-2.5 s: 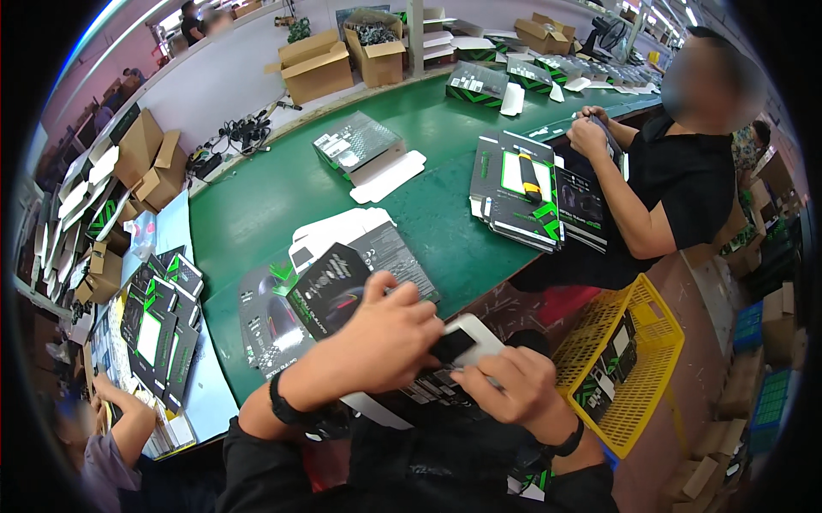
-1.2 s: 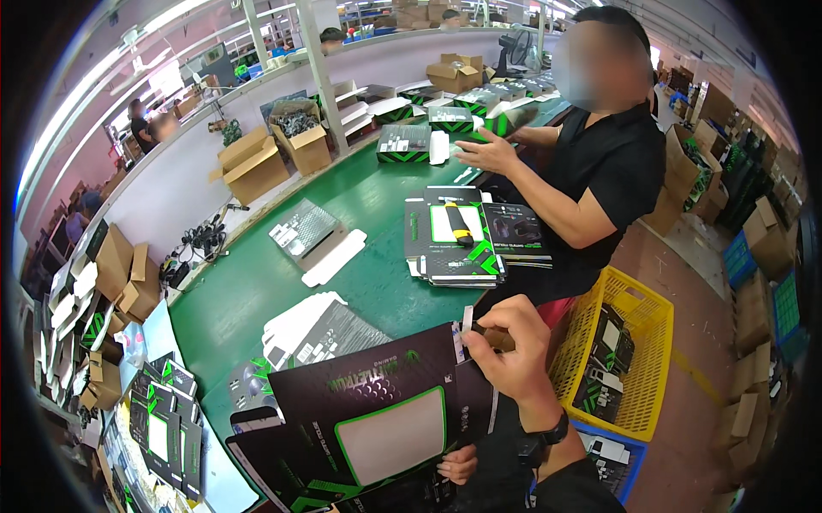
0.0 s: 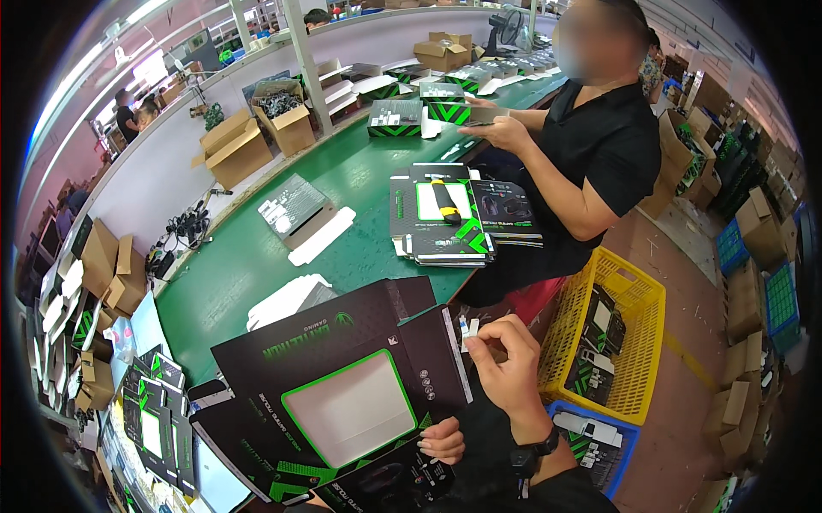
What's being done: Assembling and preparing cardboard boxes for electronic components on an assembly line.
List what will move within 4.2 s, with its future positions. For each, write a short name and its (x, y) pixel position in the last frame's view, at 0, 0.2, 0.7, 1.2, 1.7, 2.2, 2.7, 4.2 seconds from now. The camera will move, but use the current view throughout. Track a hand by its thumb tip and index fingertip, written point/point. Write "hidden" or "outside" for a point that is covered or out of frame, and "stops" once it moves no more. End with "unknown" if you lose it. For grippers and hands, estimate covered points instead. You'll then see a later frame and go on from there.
black and green cardboard product box: (337, 408) (339, 407) (325, 382) (368, 370) (422, 403) (428, 372) (487, 359) (480, 423)
small white glue tube: (465, 331) (469, 334) (439, 371) (504, 305) hidden hidden hidden hidden
left hand: (419, 430)/(415, 435) (420, 430)/(419, 435) (396, 400)/(397, 408) (310, 349)/(296, 361) (395, 383)/(368, 388) (447, 408)/(368, 337) (469, 440)/(454, 380) (457, 433)/(436, 383)
right hand: (469, 338)/(481, 338) (468, 343)/(485, 339) (444, 377)/(460, 377) (492, 344)/(517, 323) (497, 355)/(513, 340) (457, 383)/(491, 369) (429, 419)/(459, 402) (506, 418)/(517, 385)

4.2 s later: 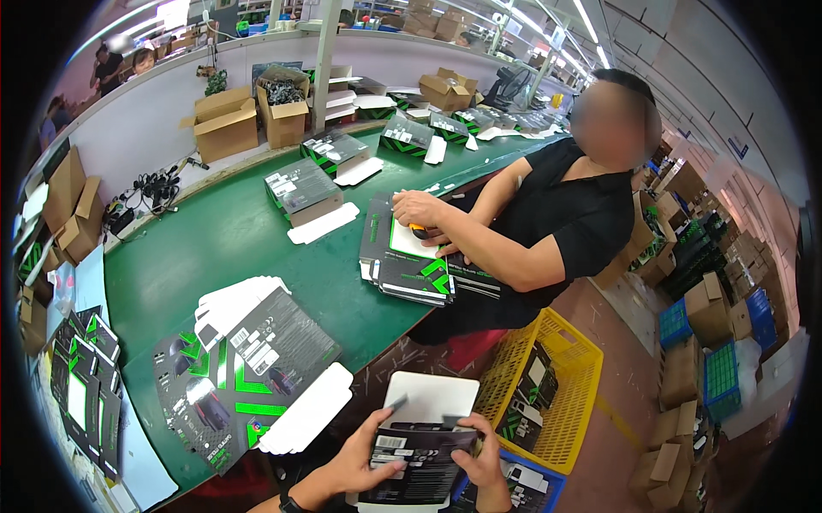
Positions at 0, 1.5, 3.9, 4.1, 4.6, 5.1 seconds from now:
black and green cardboard product box: (421, 455) (391, 470) (251, 174) (251, 174) (251, 174) (245, 182)
left hand: (399, 462)/(382, 410) (379, 442)/(377, 430) (238, 370)/(194, 330) (235, 365)/(194, 324) (286, 220)/(301, 188) (276, 217)/(272, 213)
right hand: (447, 453)/(459, 423) (427, 430)/(420, 427) (424, 407)/(409, 407) (417, 411)/(402, 411) (415, 404)/(403, 406) (416, 392)/(408, 393)

